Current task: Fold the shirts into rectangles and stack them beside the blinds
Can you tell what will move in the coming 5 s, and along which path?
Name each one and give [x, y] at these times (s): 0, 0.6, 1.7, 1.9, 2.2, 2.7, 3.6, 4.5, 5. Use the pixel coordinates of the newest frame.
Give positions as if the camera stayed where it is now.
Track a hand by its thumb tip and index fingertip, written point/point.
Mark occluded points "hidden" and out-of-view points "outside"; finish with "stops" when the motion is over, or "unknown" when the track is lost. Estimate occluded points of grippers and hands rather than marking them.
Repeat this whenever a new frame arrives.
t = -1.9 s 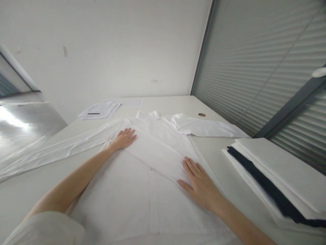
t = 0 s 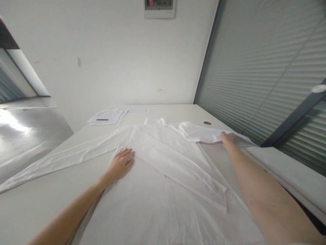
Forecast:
left hand: [133, 160]/[135, 153] [131, 155]/[133, 149] [131, 165]/[134, 164] [126, 166]/[128, 167] [116, 184]/[121, 183] [110, 189]/[123, 187] [179, 124]/[176, 124] [175, 131]/[175, 128] [132, 161]/[132, 156]

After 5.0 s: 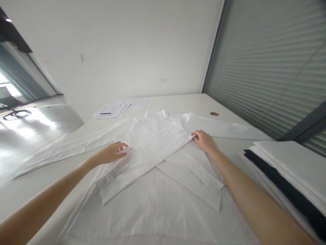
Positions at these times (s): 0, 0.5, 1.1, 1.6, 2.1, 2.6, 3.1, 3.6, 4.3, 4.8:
left hand: [127, 153]/[128, 148] [104, 208]/[116, 188] [107, 194]/[106, 194] [145, 171]/[149, 155] [145, 173]/[149, 155] unknown
right hand: [195, 137]/[191, 135] [194, 137]/[191, 135] [194, 137]/[192, 135] [196, 137]/[194, 138] [169, 125]/[176, 120] [168, 122]/[172, 118] [161, 114]/[164, 110] [164, 114]/[164, 113] [166, 123]/[164, 123] [165, 124]/[164, 125]

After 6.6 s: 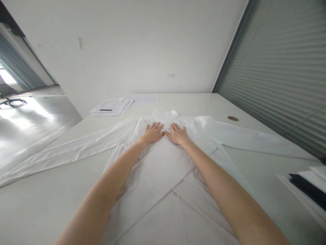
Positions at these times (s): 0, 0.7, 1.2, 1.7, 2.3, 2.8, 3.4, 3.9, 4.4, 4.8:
left hand: [164, 132]/[164, 125] [164, 133]/[165, 124] [164, 133]/[165, 125] [164, 133]/[163, 125] [164, 133]/[166, 127] [164, 132]/[166, 128] [164, 132]/[165, 127] [164, 131]/[166, 126] outside outside
right hand: [165, 129]/[170, 125] [165, 130]/[170, 125] [165, 130]/[169, 125] [164, 130]/[167, 123] [164, 130]/[165, 125] [165, 129]/[169, 125] [176, 134]/[177, 128] [210, 144]/[207, 137] [249, 164]/[240, 153] [288, 193]/[273, 177]

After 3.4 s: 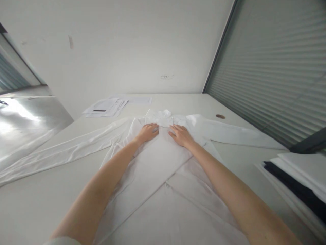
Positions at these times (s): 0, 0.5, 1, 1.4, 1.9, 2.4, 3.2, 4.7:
white long-sleeved shirt: [160, 169] [160, 169] [163, 172] [160, 172] [161, 176] [158, 175] [158, 173] [147, 175]
left hand: [157, 131]/[159, 126] [157, 129]/[160, 124] [258, 240]/[277, 239] outside outside outside outside outside
right hand: [169, 132]/[170, 126] [200, 140]/[197, 134] [232, 156]/[225, 146] [262, 177]/[250, 165] [238, 156]/[231, 154] [198, 127]/[196, 128] [179, 118]/[184, 116] [162, 120]/[164, 118]

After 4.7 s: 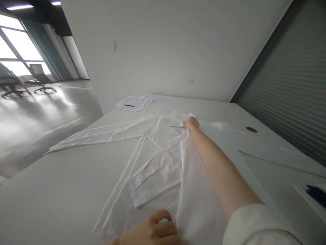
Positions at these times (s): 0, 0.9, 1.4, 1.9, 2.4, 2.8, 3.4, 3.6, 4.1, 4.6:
right hand: [187, 122]/[189, 121] [186, 122]/[190, 122] [178, 120]/[182, 117] [187, 114]/[186, 112] [192, 131]/[190, 126] [200, 145]/[199, 136] [183, 132]/[189, 126] [182, 126]/[187, 122] [180, 121]/[188, 119] [178, 125]/[185, 123]

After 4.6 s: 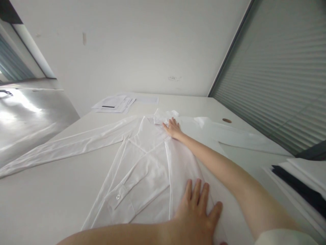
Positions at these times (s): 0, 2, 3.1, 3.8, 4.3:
white long-sleeved shirt: [160, 169] [161, 186] [164, 176] [169, 178] [171, 179]
left hand: outside/[223, 203] [170, 175]/[174, 193] [148, 125]/[145, 125] [164, 121]/[163, 117] [165, 122]/[163, 118]
right hand: [162, 123]/[169, 120] outside/[114, 233] outside outside outside

